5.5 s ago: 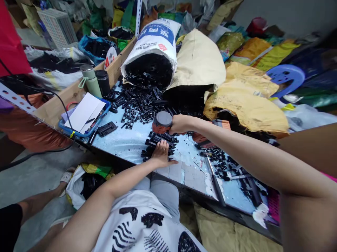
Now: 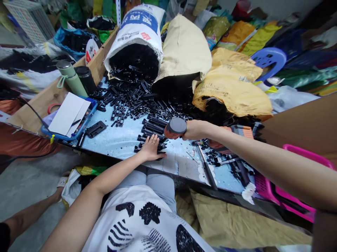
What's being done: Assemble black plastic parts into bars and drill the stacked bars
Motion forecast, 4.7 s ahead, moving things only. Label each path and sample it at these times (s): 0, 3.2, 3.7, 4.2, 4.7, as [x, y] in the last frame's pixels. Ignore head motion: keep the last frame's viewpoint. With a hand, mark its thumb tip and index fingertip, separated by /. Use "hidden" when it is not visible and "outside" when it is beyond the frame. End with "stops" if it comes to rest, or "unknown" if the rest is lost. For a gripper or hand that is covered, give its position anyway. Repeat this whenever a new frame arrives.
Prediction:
left hand: [166, 157]/[159, 139] [140, 155]/[140, 150] [142, 154]/[141, 152] stops

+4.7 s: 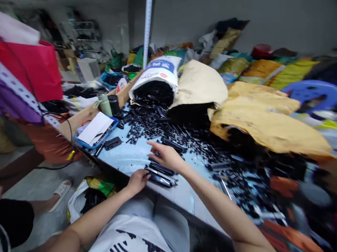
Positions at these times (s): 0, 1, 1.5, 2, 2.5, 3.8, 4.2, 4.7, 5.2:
stack of black plastic bars: [163, 165] [163, 165] [162, 167] [160, 168] [161, 176] [159, 173] [122, 186] [92, 209] hidden
yellow, green and white woven sack: [92, 197] [92, 197] [92, 197] [92, 197] [92, 197] [92, 197] [92, 197] [92, 197] [88, 216]
left hand: [149, 176]/[149, 174] [142, 163]/[138, 151] [150, 168]/[148, 170] [155, 175]/[157, 180] [151, 176]/[153, 176] [158, 176]/[148, 171] [116, 194]/[110, 188] unknown
right hand: [151, 154]/[148, 142] [172, 153]/[171, 152] [174, 155]/[170, 152] [160, 160]/[163, 154] [157, 165]/[158, 159] [161, 168]/[158, 161] [122, 187]/[124, 167] [102, 204]/[104, 196] [96, 207]/[102, 210]

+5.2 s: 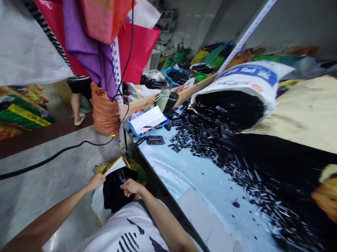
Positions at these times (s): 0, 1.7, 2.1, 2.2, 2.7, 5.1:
yellow, green and white woven sack: [116, 188] [148, 174] stops
left hand: [108, 178]/[105, 181] [179, 175]/[180, 168] [180, 175]/[181, 168] [181, 177]/[182, 169] [181, 176]/[181, 169] [206, 150]/[201, 141]
right hand: [124, 185]/[127, 192] [233, 118]/[206, 123] [281, 103]/[250, 109] [300, 104]/[292, 105] [202, 127]/[210, 111] [255, 198]/[248, 191]

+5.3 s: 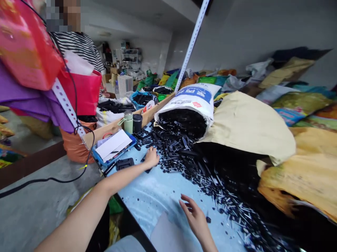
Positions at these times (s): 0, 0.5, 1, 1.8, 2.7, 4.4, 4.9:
small black plastic piece: hidden [153, 137] [174, 204] [165, 207] [178, 212] hidden [190, 215]
black plastic bar: hidden hidden hidden [182, 220] [179, 229] hidden [203, 237]
left hand: [158, 156]/[156, 150] [159, 135]/[156, 135] [171, 209]/[167, 207] [163, 210]/[166, 204] [175, 216]/[180, 205] unknown
right hand: [180, 202]/[180, 198] [199, 167]/[198, 165] [203, 148]/[206, 146] [180, 222]/[181, 210] [177, 224]/[180, 204] unknown

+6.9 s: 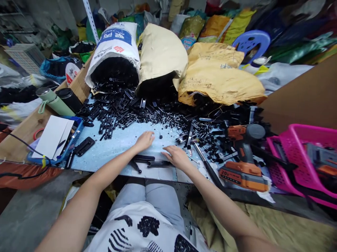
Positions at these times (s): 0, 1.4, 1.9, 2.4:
black plastic bar: [160, 165] [152, 166] hidden hidden
black plastic bar: [144, 159] [143, 158] [139, 159] [136, 161]
left hand: [154, 137]/[155, 134] [131, 156]/[132, 154] outside [130, 167]/[131, 168]
right hand: [161, 153]/[162, 150] [154, 159]/[151, 157] unknown

